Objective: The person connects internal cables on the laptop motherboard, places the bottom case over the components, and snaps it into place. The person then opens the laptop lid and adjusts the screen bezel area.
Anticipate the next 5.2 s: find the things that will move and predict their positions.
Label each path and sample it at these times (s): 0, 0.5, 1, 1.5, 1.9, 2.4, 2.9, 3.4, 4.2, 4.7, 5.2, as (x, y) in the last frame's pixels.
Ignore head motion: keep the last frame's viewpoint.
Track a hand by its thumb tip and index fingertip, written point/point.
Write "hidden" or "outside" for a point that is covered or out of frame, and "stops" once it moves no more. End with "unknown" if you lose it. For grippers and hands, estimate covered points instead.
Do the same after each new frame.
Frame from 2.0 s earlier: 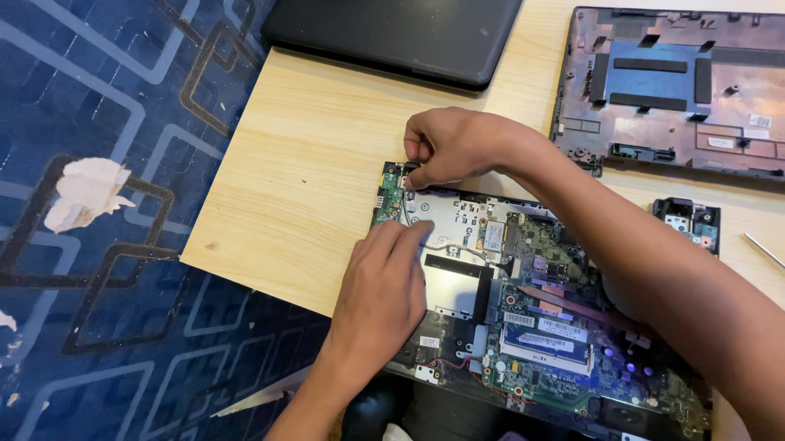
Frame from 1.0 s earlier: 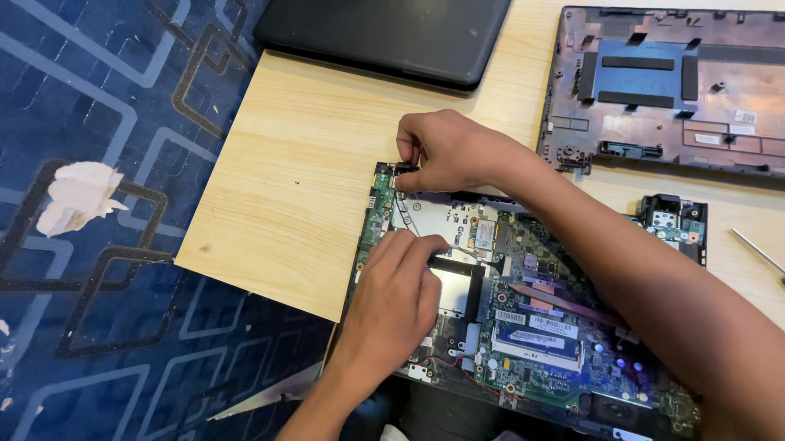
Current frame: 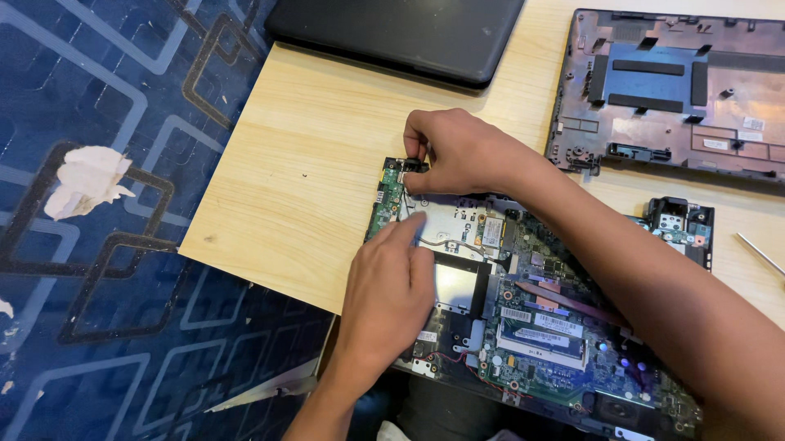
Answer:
left hand: (418, 249)/(433, 222) (460, 266)/(467, 247) (422, 285)/(412, 237) (448, 291)/(443, 251) (430, 292)/(422, 245) (425, 248)/(392, 203) (430, 251)/(417, 226) (433, 252)/(405, 216) (417, 252)/(390, 220) (429, 248)/(399, 231) (426, 240)/(397, 225)
right hand: (401, 179)/(417, 156) (409, 182)/(418, 158) (405, 201)/(415, 158) (416, 202)/(416, 161) (415, 187)/(403, 170) (409, 185)/(405, 182) (404, 184)/(404, 184) (407, 187)/(404, 185) (412, 184)/(404, 159) (418, 198)/(409, 188) (408, 190)/(414, 186)

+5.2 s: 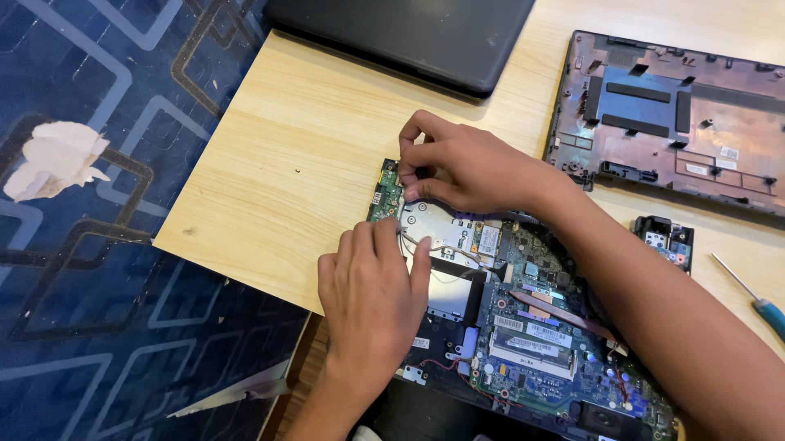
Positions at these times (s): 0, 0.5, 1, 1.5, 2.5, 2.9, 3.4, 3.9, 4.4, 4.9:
thin internal laptop cable: (420, 243) (427, 244) (430, 244) (446, 251) (464, 254) (466, 256) (472, 259) (473, 243) (481, 246) (483, 251)
left hand: (424, 245)/(396, 227) (418, 254)/(418, 244) (409, 252)/(427, 229) (420, 248)/(426, 252) (438, 241)/(448, 242) (439, 238)/(446, 246) (443, 241)/(454, 241) (449, 237)/(457, 232) (485, 238)/(492, 230) (482, 233)/(492, 232)
right hand: (409, 193)/(415, 189) (413, 199)/(421, 191) (422, 196)/(424, 196) (442, 225)/(443, 205) (505, 251)/(512, 248) (501, 263)/(510, 256) (516, 258)/(523, 253) (522, 235)/(517, 232) (503, 232)/(502, 228) (507, 227)/(508, 227)

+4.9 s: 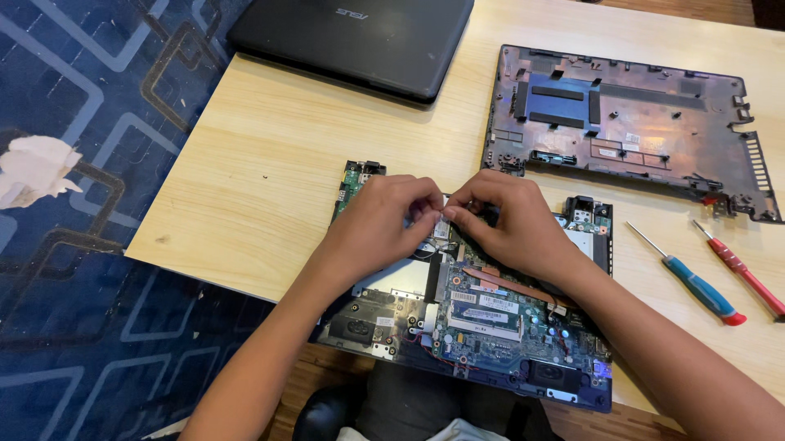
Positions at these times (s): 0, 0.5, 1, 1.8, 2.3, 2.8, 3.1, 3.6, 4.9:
thin internal laptop cable: (432, 233) (435, 239) (438, 238) (439, 239) (439, 239) (455, 241) (451, 244) (450, 242) (441, 233)
left hand: (429, 217)/(437, 214) (424, 218)/(430, 214) (421, 220)/(433, 213) (423, 220)/(432, 216) (420, 221)/(429, 218) (433, 232)/(436, 228) (427, 232)/(431, 229) (443, 260)/(453, 241) (424, 239)/(439, 232)
right hand: (451, 210)/(452, 210) (461, 196)/(455, 203) (460, 201)/(457, 206) (459, 201)/(458, 205) (460, 203)/(458, 207) (462, 208)/(462, 209) (465, 206)/(464, 209) (469, 208)/(468, 208) (460, 219)/(460, 214)

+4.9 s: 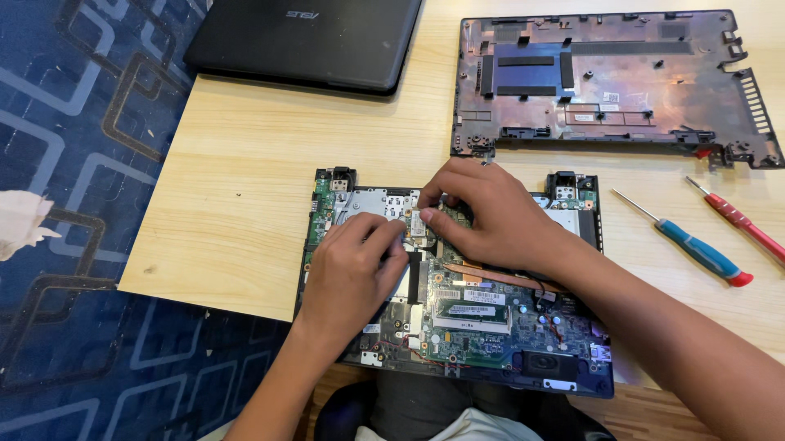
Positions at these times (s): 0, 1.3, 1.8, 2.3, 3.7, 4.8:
thin internal laptop cable: (407, 230) (404, 226) (406, 227) (409, 229) (360, 242) (377, 241)
left hand: (391, 239)/(406, 229) (393, 243)/(406, 232) (398, 243)/(407, 233) (398, 246)/(401, 239) (335, 237)/(343, 235) (339, 245)/(340, 235)
right hand: (424, 214)/(425, 208) (426, 216)/(425, 208) (427, 216)/(426, 208) (427, 217)/(426, 209) (379, 263)/(376, 237) (510, 174)/(502, 160)

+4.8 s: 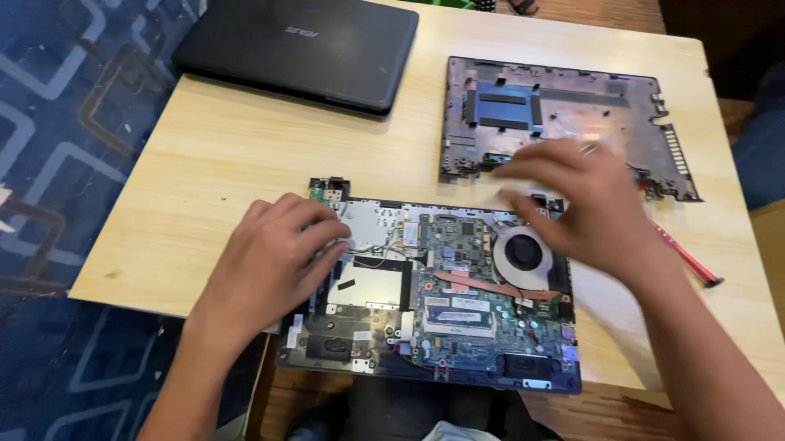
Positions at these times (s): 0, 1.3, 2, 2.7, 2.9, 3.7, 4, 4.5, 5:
black laptop bottom cover: (558, 123) (553, 87) (446, 270) (449, 247) (446, 242) (440, 241) (436, 240) (441, 240) (446, 236)
laptop with exposed motherboard: (429, 284) (429, 267) (437, 252) (437, 252) (437, 252) (437, 252) (437, 252) (437, 252) (439, 245)
left hand: (344, 249)/(346, 240) (450, 357)/(444, 321) (290, 304)/(278, 307) (326, 250)/(305, 259) (329, 234)/(312, 239) (329, 243)/(312, 242) (316, 243)/(311, 235) (335, 249)/(318, 227) (356, 248)/(325, 206)
right hand: (507, 191)/(500, 179) outside (643, 368)/(609, 343) (609, 302)/(603, 273) (577, 299)/(596, 261) (572, 306)/(595, 258) (568, 311)/(593, 259) (582, 296)/(590, 252) (547, 331)/(598, 250)

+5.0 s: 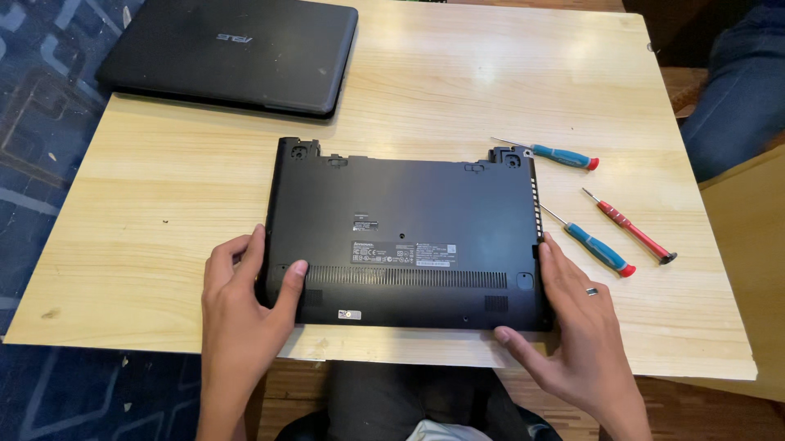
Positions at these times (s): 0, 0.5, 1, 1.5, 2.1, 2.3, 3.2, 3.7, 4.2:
black laptop bottom cover: (404, 239) (404, 235) (402, 239) (409, 228) (395, 217) (397, 211) (388, 205) (396, 204) (395, 207)
laptop with exposed motherboard: (404, 246) (404, 241) (403, 239) (406, 239) (387, 227) (387, 223) (381, 212) (373, 214) (374, 219)
left hand: (296, 268)/(261, 226) (334, 324)/(269, 233) (338, 335)/(275, 241) (330, 311)/(254, 232) (316, 294)/(246, 216) (314, 284)/(244, 211) (490, 332)/(498, 322) (491, 301)/(494, 306) (489, 300)/(492, 305)
right hand: (501, 331)/(543, 245) (504, 332)/(535, 248) (513, 334)/(532, 267) (528, 342)/(557, 236) (523, 319)/(544, 255) (533, 311)/(550, 256) (555, 302)/(549, 257) stops

